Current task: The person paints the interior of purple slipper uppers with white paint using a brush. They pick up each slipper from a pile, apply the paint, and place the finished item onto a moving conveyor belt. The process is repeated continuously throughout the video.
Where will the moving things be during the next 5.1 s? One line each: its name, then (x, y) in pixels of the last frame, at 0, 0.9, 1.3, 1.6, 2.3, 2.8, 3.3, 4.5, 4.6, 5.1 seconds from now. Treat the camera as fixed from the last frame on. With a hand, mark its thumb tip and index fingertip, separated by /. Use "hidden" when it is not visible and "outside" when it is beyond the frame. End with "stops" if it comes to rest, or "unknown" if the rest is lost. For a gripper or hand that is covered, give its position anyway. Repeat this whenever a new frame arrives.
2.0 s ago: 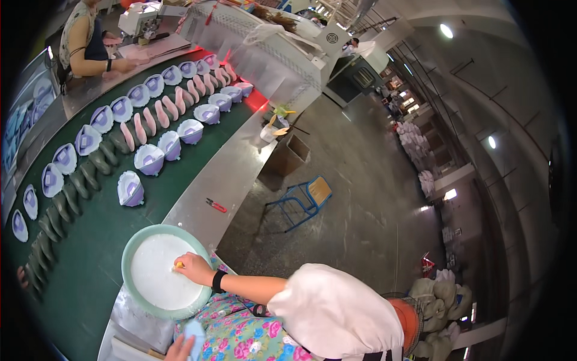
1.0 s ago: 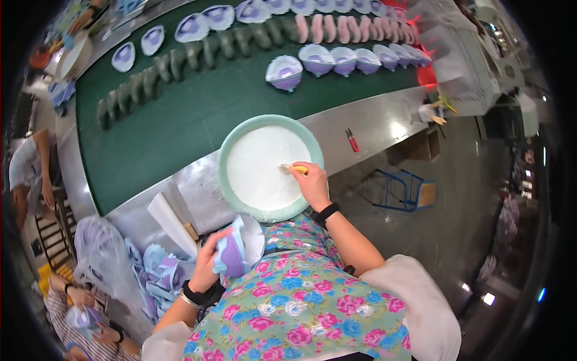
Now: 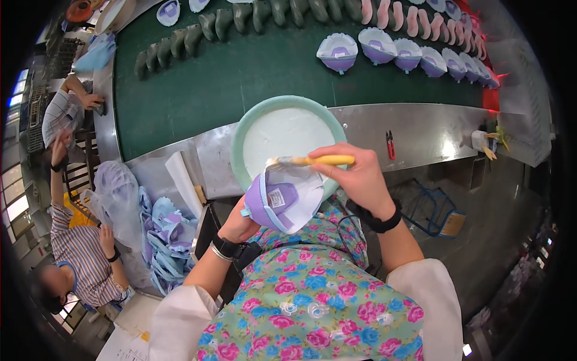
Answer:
yellow-handled paintbrush: (314, 161) (356, 151) (291, 179) (375, 179) (396, 134) (354, 126) (181, 198) (297, 165) (293, 164) (267, 169)
purple and blue slipper upper: (282, 198) (276, 179) (293, 213) (292, 172) (317, 54) stops
purple and blue slipper upper: hidden hidden hidden hidden hidden (171, 227) (162, 164) (214, 231) (220, 218) (250, 201)
left hand: (261, 196)/(270, 182) (256, 187)/(256, 178) (281, 187)/(294, 185) (275, 159)/(284, 156) (250, 110)/(255, 104) (185, 237)/(180, 219) (162, 167)/(160, 158) (214, 235)/(210, 216) (217, 224)/(215, 207) (238, 203)/(240, 185)
right hand: (319, 167)/(318, 155) (357, 151)/(359, 148) (299, 184)/(297, 175) (382, 171)/(382, 170) (410, 130)/(405, 129) (360, 99)/(354, 114) (179, 197)/(161, 178) (295, 166)/(299, 161) (293, 166)/(296, 160) (271, 176)/(268, 165)

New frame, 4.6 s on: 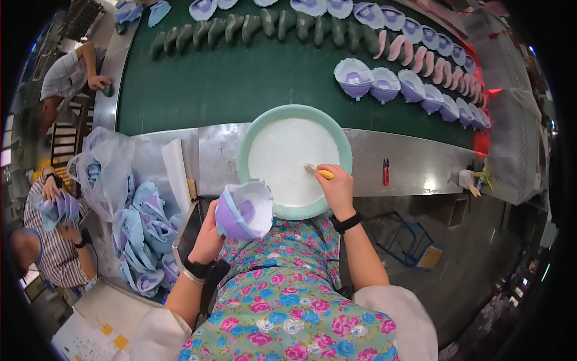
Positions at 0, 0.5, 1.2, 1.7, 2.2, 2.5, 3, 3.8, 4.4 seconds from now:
yellow-handled paintbrush: (319, 171) (313, 167) (336, 168) (315, 168) (363, 169) (392, 175) (385, 167) (232, 158) (210, 218)
purple and blue slipper upper: (244, 210) (282, 197) (264, 172) (275, 209) (308, 178) (305, 77) (335, 70) stops
purple and blue slipper upper: hidden hidden hidden hidden hidden hidden hidden (166, 153) (193, 174)
left hand: (232, 218)/(231, 200) (262, 199)/(265, 181) (244, 182)/(246, 169) (265, 194)/(268, 200) (286, 164)/(291, 169) (288, 81)/(292, 78) (322, 105)/(320, 95) (172, 179)/(170, 172) (197, 203)/(182, 159)
right hand: (318, 173)/(322, 169) (316, 175)/(315, 164) (333, 169)/(337, 167) (313, 175)/(316, 170) (361, 167)/(364, 167) (395, 170)/(394, 175) (393, 163)/(392, 164) (226, 152)/(212, 139) (204, 224)/(187, 198)

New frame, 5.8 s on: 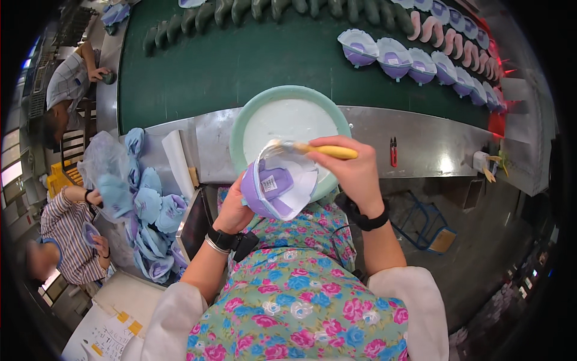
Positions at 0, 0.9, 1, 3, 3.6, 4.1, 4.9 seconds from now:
yellow-handled paintbrush: (316, 150) (276, 193) (267, 202) (287, 155) (225, 166) (220, 196) (288, 152)
purple and blue slipper upper: (279, 183) (246, 192) (252, 197) (324, 44) stops
purple and blue slipper upper: hidden hidden hidden hidden (167, 133) (171, 164) (232, 196)
left hand: (259, 187)/(260, 163) (231, 172)/(251, 165) (238, 173)/(258, 168) (151, 138)/(147, 127) (150, 174)/(139, 155) (191, 202)/(192, 170) (216, 202)/(216, 181)
right hand: (316, 156)/(317, 145) (277, 202)/(277, 188) (272, 203)/(272, 189) (271, 145)/(278, 143) (184, 171)/(185, 163) (191, 202)/(191, 189) (287, 155)/(290, 147)

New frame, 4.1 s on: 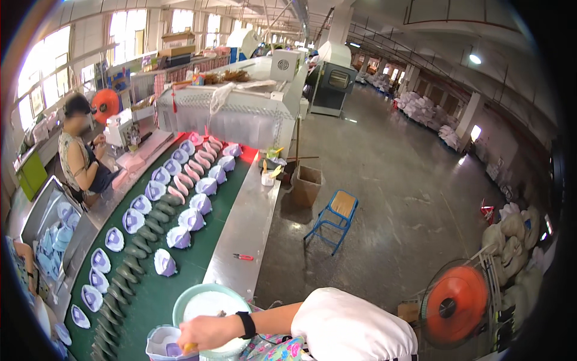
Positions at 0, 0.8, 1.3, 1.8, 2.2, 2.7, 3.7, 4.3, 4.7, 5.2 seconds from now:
yellow-handled paintbrush: (200, 336) (219, 312) (202, 306) (216, 313) (196, 305) (201, 310) (210, 266) outside outside (212, 356)
purple and blue slipper upper: (169, 345) (227, 354) (219, 336) (199, 337) (197, 349) (223, 346) (165, 279) stops
left hand: outside/(184, 346) outside (221, 350)/(208, 345) (208, 351)/(192, 346) outside/(195, 359) (211, 346)/(218, 337) (170, 349)/(164, 348) outside outside outside
right hand: (196, 352)/(190, 348) (221, 313)/(216, 310) (205, 308)/(201, 305) (210, 315)/(217, 313) (197, 309)/(194, 305) (200, 312)/(200, 308) (206, 256)/(210, 260) outside outside outside

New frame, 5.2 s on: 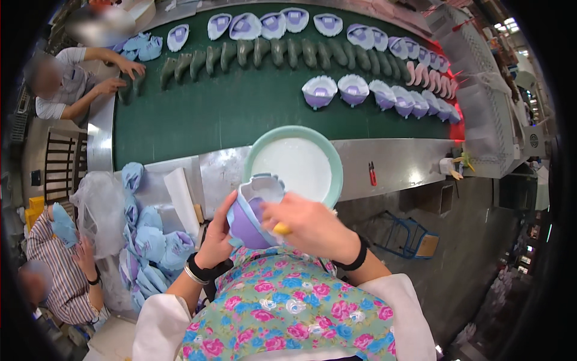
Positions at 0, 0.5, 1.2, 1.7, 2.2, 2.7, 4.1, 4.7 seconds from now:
yellow-handled paintbrush: (296, 225) (313, 179) (313, 169) (317, 203) (270, 204) (349, 197) (220, 165) (231, 219)
purple and blue slipper upper: (255, 212) (271, 261) (280, 207) (261, 188) (241, 218) (276, 175) (300, 93) (300, 93)
purple and blue slipper upper: (133, 176) (133, 176) (133, 176) (133, 176) (133, 176) (133, 176) (147, 153) (185, 202)
left hand: (247, 231)/(238, 195) (264, 265)/(267, 245) (264, 213)/(257, 189) (247, 203)/(236, 179) (228, 207)/(241, 199) (255, 172)/(266, 169) (153, 166)/(144, 152) (202, 218)/(190, 185)
right hand: (276, 230)/(271, 215) (310, 181)/(313, 176) (312, 175)/(310, 166) (312, 198)/(316, 200) (271, 210)/(269, 201) (350, 192)/(352, 193) (214, 164)/(211, 147) (216, 230)/(210, 216)

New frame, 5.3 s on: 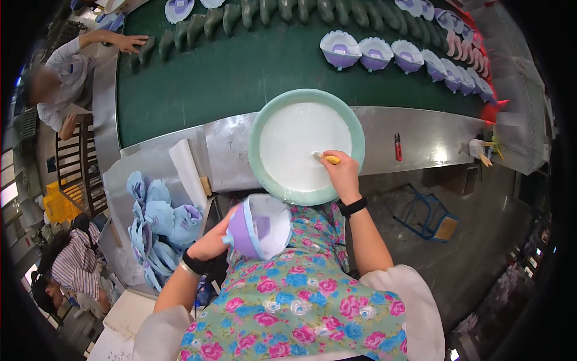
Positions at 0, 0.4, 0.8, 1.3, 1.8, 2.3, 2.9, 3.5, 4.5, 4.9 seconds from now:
yellow-handled paintbrush: (326, 158) (336, 160) (346, 188) (350, 158) (371, 179) (393, 155) (363, 127) (226, 174) (304, 156) (291, 154)
purple and blue slipper upper: (260, 226) (293, 190) (282, 169) (265, 179) (307, 189) (297, 36) (302, 52) stops
purple and blue slipper upper: (137, 186) (137, 186) (137, 186) (137, 186) (137, 186) (137, 186) (134, 184) (184, 138) (241, 210) (266, 185)
left hand: (245, 233)/(249, 203) (274, 199)/(273, 169) (261, 184)/(255, 155) (249, 174)/(265, 175) (294, 172)/(301, 176) (289, 46)/(284, 39) (151, 188)/(131, 185) (209, 175)/(201, 131) (231, 214)/(233, 195) (250, 190)/(253, 165)
right hand: (324, 161)/(328, 155) (333, 167)/(334, 157) (339, 184)/(342, 188) (345, 165)/(347, 155) (369, 177)/(373, 178) (396, 150)/(397, 154) (345, 115)/(344, 114) (209, 188)/(208, 165) (301, 160)/(304, 153) (291, 162)/(291, 151)

